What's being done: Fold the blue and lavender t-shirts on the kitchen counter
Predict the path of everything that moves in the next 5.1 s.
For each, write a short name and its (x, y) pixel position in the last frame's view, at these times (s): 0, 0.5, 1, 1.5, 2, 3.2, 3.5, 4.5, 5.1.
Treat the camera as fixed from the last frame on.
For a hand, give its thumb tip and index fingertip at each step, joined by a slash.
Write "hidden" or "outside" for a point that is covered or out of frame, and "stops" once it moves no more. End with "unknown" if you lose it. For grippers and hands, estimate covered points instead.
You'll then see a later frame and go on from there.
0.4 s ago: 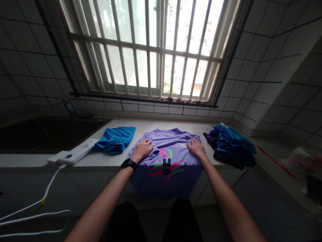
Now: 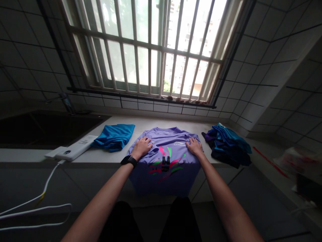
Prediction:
lavender t-shirt: (167, 157) (166, 157) (166, 157) (167, 157) (166, 157) (162, 159) (163, 161) (161, 161) (162, 154)
left hand: (151, 143)/(151, 141) (151, 143)/(151, 141) (151, 143)/(152, 141) (151, 143)/(152, 141) (151, 143)/(151, 141) (148, 144)/(143, 139) (147, 146)/(144, 142) (143, 158)/(140, 158) (148, 142)/(151, 142)
right hand: (187, 142)/(190, 138) (187, 142)/(189, 138) (187, 142)/(189, 138) (187, 142)/(190, 138) (187, 142)/(190, 138) (192, 142)/(195, 135) (184, 143)/(186, 141) (191, 162)/(186, 157) (189, 147)/(184, 143)

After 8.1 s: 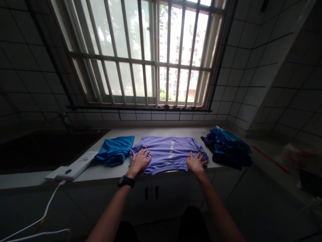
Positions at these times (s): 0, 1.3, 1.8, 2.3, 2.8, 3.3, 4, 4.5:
lavender t-shirt: (168, 153) (167, 154) (165, 156) (166, 155) (172, 155) (169, 161) (170, 154) (167, 159)
left hand: (149, 157)/(150, 151) (148, 159)/(148, 154) (154, 156)/(153, 152) (156, 162)/(150, 162) (144, 181)/(154, 166) (139, 164)/(141, 161) (159, 156)/(159, 152) (161, 177)/(159, 165)
right hand: (189, 157)/(191, 152) (189, 156)/(190, 151) (179, 148)/(183, 143) (178, 151)/(179, 147) (180, 186)/(176, 170) (193, 175)/(186, 166) (176, 161)/(176, 156) (178, 168)/(168, 162)

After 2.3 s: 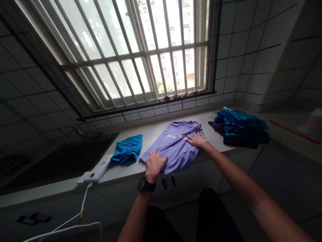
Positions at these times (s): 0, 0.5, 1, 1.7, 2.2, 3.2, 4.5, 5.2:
lavender t-shirt: (174, 146) (180, 145) (176, 152) (177, 145) (175, 149) (177, 145) (127, 149) (125, 150)
left hand: (166, 154)/(161, 155) (159, 173)/(165, 158) (149, 159)/(151, 155) (168, 148)/(168, 144) (174, 167)/(170, 156) (173, 149)/(168, 143) (137, 147)/(136, 146) (164, 153)/(164, 152)
right hand: (186, 140)/(187, 135) (193, 172)/(187, 158) (204, 161)/(195, 154) (186, 150)/(185, 145) (189, 156)/(178, 152) (188, 147)/(193, 143) (177, 148)/(174, 148) (174, 148)/(173, 147)

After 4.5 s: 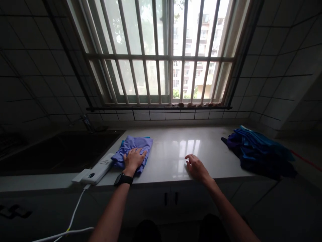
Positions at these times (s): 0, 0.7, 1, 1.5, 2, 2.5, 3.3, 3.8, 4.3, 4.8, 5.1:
turquoise blue t-shirt with logos: (262, 142) (262, 142) (262, 142) (262, 142) (262, 142) (266, 142) (259, 136) (222, 131) (208, 119) (192, 149) (191, 149)
left hand: (144, 151)/(142, 149) (173, 164)/(173, 162) (177, 163)/(172, 162) (178, 165)/(175, 166) (177, 165)/(175, 166) (177, 167)/(176, 169) (177, 165)/(175, 167) (178, 166)/(175, 167) (177, 164)/(173, 154) (177, 165)/(175, 161) (177, 164)/(175, 161)
right hand: (188, 161)/(184, 160) (184, 160)/(182, 159) (184, 160)/(182, 159) (184, 160)/(182, 159) (184, 160)/(183, 160) (243, 135)/(243, 129) (276, 130)/(272, 127) (233, 73)/(230, 76) (219, 74)/(214, 75) (203, 139)/(204, 141) (201, 152)/(199, 149)

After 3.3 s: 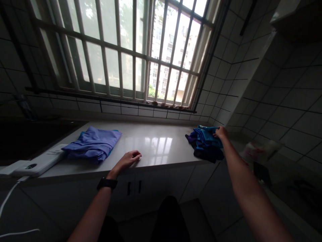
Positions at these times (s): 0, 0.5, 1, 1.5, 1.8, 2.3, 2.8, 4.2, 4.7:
turquoise blue t-shirt with logos: (208, 134) (181, 126) (168, 114) (158, 142) (158, 143) (157, 134) (161, 148) (160, 152) (160, 152)
left hand: (142, 155)/(140, 158) (142, 155)/(141, 158) (142, 154)/(141, 147) (142, 155)/(141, 152) (142, 155)/(141, 153) unknown
right hand: (216, 129)/(215, 128) (190, 85)/(189, 86) (177, 82)/(174, 82) (168, 134)/(170, 136) (166, 145)/(165, 143) (178, 102)/(174, 101) (172, 120)/(168, 117) (163, 146)/(165, 145) (163, 146)/(165, 145)

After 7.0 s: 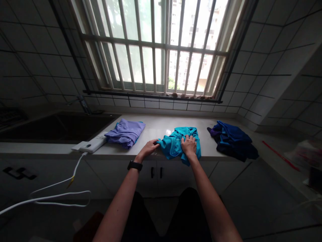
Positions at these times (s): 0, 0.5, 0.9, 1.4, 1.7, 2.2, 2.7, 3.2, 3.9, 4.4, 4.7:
turquoise blue t-shirt with logos: (179, 144) (179, 144) (179, 143) (180, 144) (178, 152) (156, 166) (168, 145) (165, 151) (166, 153) stops
left hand: (161, 144)/(162, 145) (161, 144)/(162, 145) (161, 145)/(162, 146) (176, 159)/(173, 151) (164, 142)/(164, 144) (161, 118)/(158, 122) (146, 108)/(142, 114) (152, 115)/(151, 117) (149, 122)/(144, 122) (141, 134)/(137, 132) unknown
right hand: (183, 138)/(185, 137) (183, 138)/(185, 137) (183, 138)/(185, 137) (185, 139)/(185, 139) (184, 148)/(183, 152) (164, 152)/(165, 149) (186, 120)/(189, 119) (186, 131)/(185, 129) (186, 135)/(186, 133) (186, 135)/(189, 128) (186, 135)/(190, 127)

